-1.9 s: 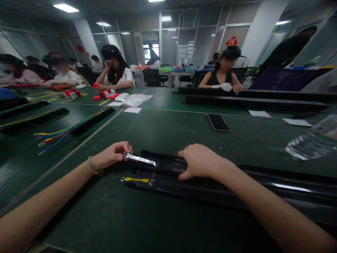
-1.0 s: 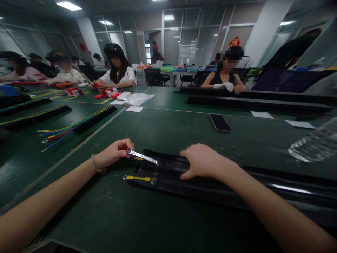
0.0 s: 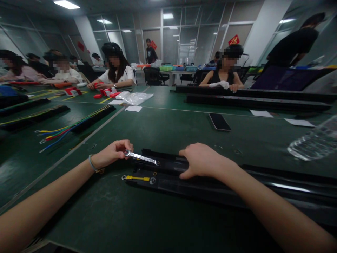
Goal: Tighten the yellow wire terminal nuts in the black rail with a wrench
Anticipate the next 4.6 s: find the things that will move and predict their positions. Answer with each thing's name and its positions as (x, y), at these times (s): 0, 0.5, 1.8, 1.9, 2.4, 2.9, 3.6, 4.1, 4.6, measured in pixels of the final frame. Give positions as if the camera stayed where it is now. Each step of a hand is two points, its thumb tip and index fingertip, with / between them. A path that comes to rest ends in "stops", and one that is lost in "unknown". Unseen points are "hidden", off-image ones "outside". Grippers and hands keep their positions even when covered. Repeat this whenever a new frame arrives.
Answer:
left hand: (126, 155)/(128, 152) (126, 155)/(128, 153) (127, 153)/(128, 151) (127, 153)/(128, 151) (126, 153)/(128, 151) (130, 146)/(126, 158) (132, 146)/(124, 158) (130, 144)/(122, 155) (129, 148)/(129, 142)

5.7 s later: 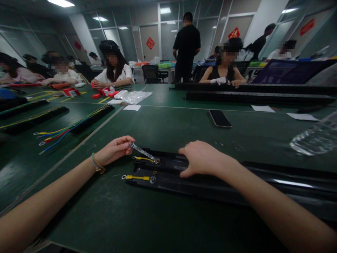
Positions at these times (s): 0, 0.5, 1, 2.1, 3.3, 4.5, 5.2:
silver ratchet wrench: (145, 153) (141, 159) (143, 154) (143, 154) (143, 155) (143, 153) (139, 160)
left hand: (130, 145)/(134, 142) (122, 160)/(126, 154) (129, 147)/(133, 144) (128, 145)/(131, 146) (124, 152)/(135, 147) (126, 145)/(137, 144) (115, 156)/(127, 162)

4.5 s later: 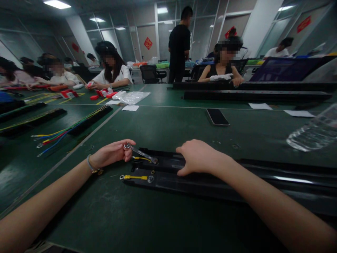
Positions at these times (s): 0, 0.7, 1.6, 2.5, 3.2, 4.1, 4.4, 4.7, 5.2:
silver ratchet wrench: (141, 153) (137, 160) (139, 156) stops
left hand: (124, 145)/(135, 144) (113, 157)/(125, 163) (118, 149)/(131, 154) (120, 150)/(137, 147) (126, 149)/(136, 149) (125, 151)/(136, 150) (126, 152)/(136, 150) (126, 152)/(136, 150) (127, 149)/(136, 149)

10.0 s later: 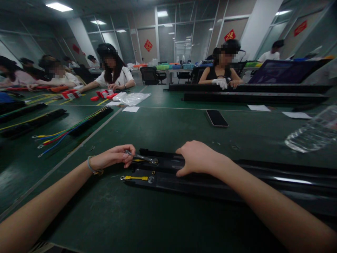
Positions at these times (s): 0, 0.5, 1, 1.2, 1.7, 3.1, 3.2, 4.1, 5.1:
left hand: (130, 156)/(134, 156) (127, 150)/(135, 150) (127, 150)/(133, 156) (125, 154)/(130, 158) (127, 145)/(136, 143) (120, 145)/(137, 144) (119, 146)/(136, 146) (119, 148)/(134, 151) (122, 148)/(139, 144)

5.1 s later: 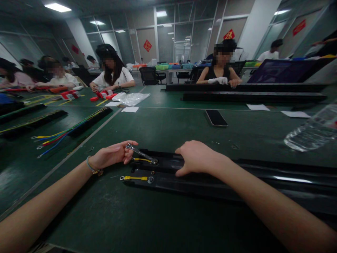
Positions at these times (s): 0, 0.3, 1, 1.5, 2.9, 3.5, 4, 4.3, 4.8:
left hand: (121, 149)/(138, 144) (119, 152)/(128, 156) (118, 152)/(138, 142) (117, 155)/(130, 157) (119, 152)/(138, 147) (121, 153)/(137, 148) (122, 154)/(138, 149) stops

